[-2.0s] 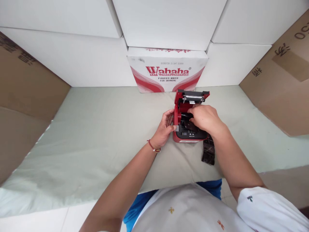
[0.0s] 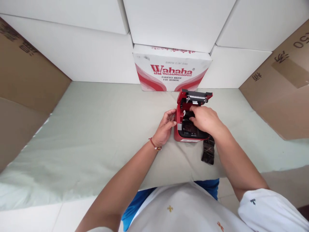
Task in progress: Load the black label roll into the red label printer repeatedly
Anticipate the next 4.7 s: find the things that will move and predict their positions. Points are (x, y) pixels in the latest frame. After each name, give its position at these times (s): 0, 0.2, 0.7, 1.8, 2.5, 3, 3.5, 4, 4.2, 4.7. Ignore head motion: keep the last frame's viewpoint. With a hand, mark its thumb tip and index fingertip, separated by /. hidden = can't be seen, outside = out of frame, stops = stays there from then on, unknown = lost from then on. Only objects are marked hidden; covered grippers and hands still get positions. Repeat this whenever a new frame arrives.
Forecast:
black label roll: (190, 115) (202, 114) (225, 137) (228, 160) stops
black label roll: (209, 149) (209, 149) (209, 149) (191, 115) (191, 118) (194, 130) stops
left hand: (177, 122)/(176, 111) (176, 122)/(176, 112) (170, 123)/(169, 123) (192, 147)/(201, 136) (193, 149)/(201, 135) (192, 155)/(199, 137) (193, 156)/(200, 138) (192, 156)/(200, 140) (198, 154)/(202, 137) (179, 124)/(174, 105)
right hand: (192, 117)/(189, 113) (202, 117)/(201, 112) (224, 131)/(222, 129) (192, 116)/(188, 109) (191, 115)/(188, 115) (205, 97)/(202, 87) (208, 126)/(199, 122) (205, 130)/(201, 129) (205, 123)/(200, 123) (204, 144)/(198, 135)

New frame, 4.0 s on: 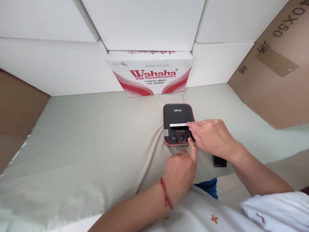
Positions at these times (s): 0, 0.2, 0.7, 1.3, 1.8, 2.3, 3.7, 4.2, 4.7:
black label roll: (220, 161) (220, 161) (220, 161) (220, 161) (220, 161) (220, 161) (203, 133) (182, 120) (177, 119)
black label roll: (180, 135) (180, 135) (180, 135) (180, 135) (176, 122) (200, 123) (195, 150) stops
left hand: (185, 160)/(191, 142) (189, 159)/(191, 140) (166, 130)/(161, 110) (167, 131)/(162, 113) (167, 131)/(163, 114) (167, 131)/(164, 114) (166, 131)/(164, 116) stops
right hand: (194, 132)/(191, 131) (192, 126)/(188, 126) (193, 148)/(183, 141) (187, 126)/(182, 125) (182, 121)/(180, 121) (203, 126)/(201, 120) (203, 132)/(200, 130) (186, 119)/(181, 112) (180, 117)/(176, 111)

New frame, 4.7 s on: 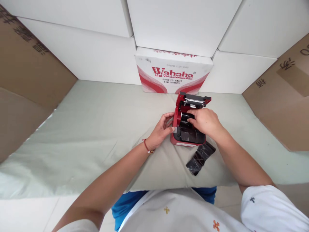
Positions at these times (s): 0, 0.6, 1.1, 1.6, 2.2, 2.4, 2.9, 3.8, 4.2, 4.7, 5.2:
black label roll: (187, 119) (190, 132) (190, 132) (190, 132) (190, 132) (190, 132) (190, 132) (185, 120) (189, 122) stops
left hand: (175, 127)/(173, 114) (183, 145)/(187, 140) (181, 146)/(189, 141) (180, 143)/(183, 142) (177, 139)/(178, 142) (173, 127)/(169, 117) (177, 128)/(169, 106) (175, 128)/(174, 112) stops
right hand: (189, 118)/(186, 112) (214, 96)/(211, 90) (204, 123)/(197, 115) (202, 131)/(194, 127) (200, 140)/(191, 133) (195, 152)/(184, 146) (196, 152)/(184, 148) (189, 121)/(187, 118) (197, 120)/(194, 118) (190, 120)/(188, 119) (189, 124)/(186, 120)

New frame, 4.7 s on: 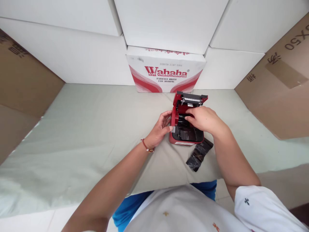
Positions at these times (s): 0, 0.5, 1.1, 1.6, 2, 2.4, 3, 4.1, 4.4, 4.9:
black label roll: (184, 120) (184, 121) (201, 118) (222, 138) (219, 161) stops
black label roll: (204, 148) (204, 148) (204, 148) (204, 148) (213, 144) (188, 118) (184, 121) (188, 131) stops
left hand: (174, 127)/(172, 113) (174, 127)/(172, 113) (174, 127)/(173, 113) (173, 127)/(172, 113) (174, 127)/(172, 113) (174, 127)/(172, 113) (181, 139)/(188, 132) (187, 155)/(192, 139) (187, 155)/(193, 140) (184, 146)/(188, 137)
right hand: (187, 118)/(186, 118) (187, 122)/(184, 118) (200, 119)/(197, 116) (217, 136)/(214, 134) (210, 147)/(206, 141) (191, 120)/(188, 117) (185, 121)/(180, 118) (198, 118)/(189, 110) (200, 130)/(193, 127) (198, 134)/(190, 129)

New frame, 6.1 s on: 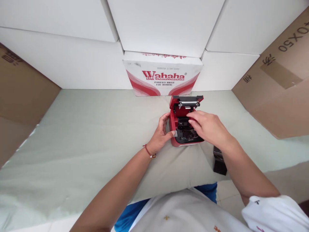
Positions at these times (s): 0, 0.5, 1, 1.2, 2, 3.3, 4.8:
black label roll: (219, 158) (219, 158) (219, 158) (219, 158) (213, 137) (186, 121) (186, 135)
black label roll: (183, 123) (189, 120) (215, 141) (207, 158) stops
left hand: (177, 131)/(170, 113) (177, 131)/(172, 114) (176, 131)/(171, 114) (175, 131)/(171, 115) (174, 131)/(171, 116) (193, 158)/(200, 144) (187, 154)/(192, 140)
right hand: (191, 121)/(185, 119) (189, 123)/(186, 120) (216, 140)/(213, 138) (227, 136)/(225, 133) (213, 138)/(208, 132) (184, 120)/(181, 119) (198, 130)/(190, 125)

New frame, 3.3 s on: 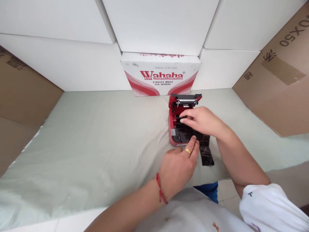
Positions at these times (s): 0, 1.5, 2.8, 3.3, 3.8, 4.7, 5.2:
black label roll: (183, 120) (184, 133) (184, 133) (184, 133) (184, 133) (227, 127) (223, 161)
black label roll: (207, 153) (207, 153) (207, 153) (207, 153) (207, 153) (207, 153) (207, 138)
left hand: (192, 156)/(199, 143) (185, 153)/(190, 139) (176, 146)/(183, 143) (175, 129)/(167, 110) (175, 130)/(170, 113) stops
right hand: (182, 118)/(180, 118) (197, 129)/(189, 123) (194, 141)/(183, 139) (195, 148)/(181, 142) (191, 123)/(184, 121) (223, 129)/(218, 127) (206, 137)/(202, 133)

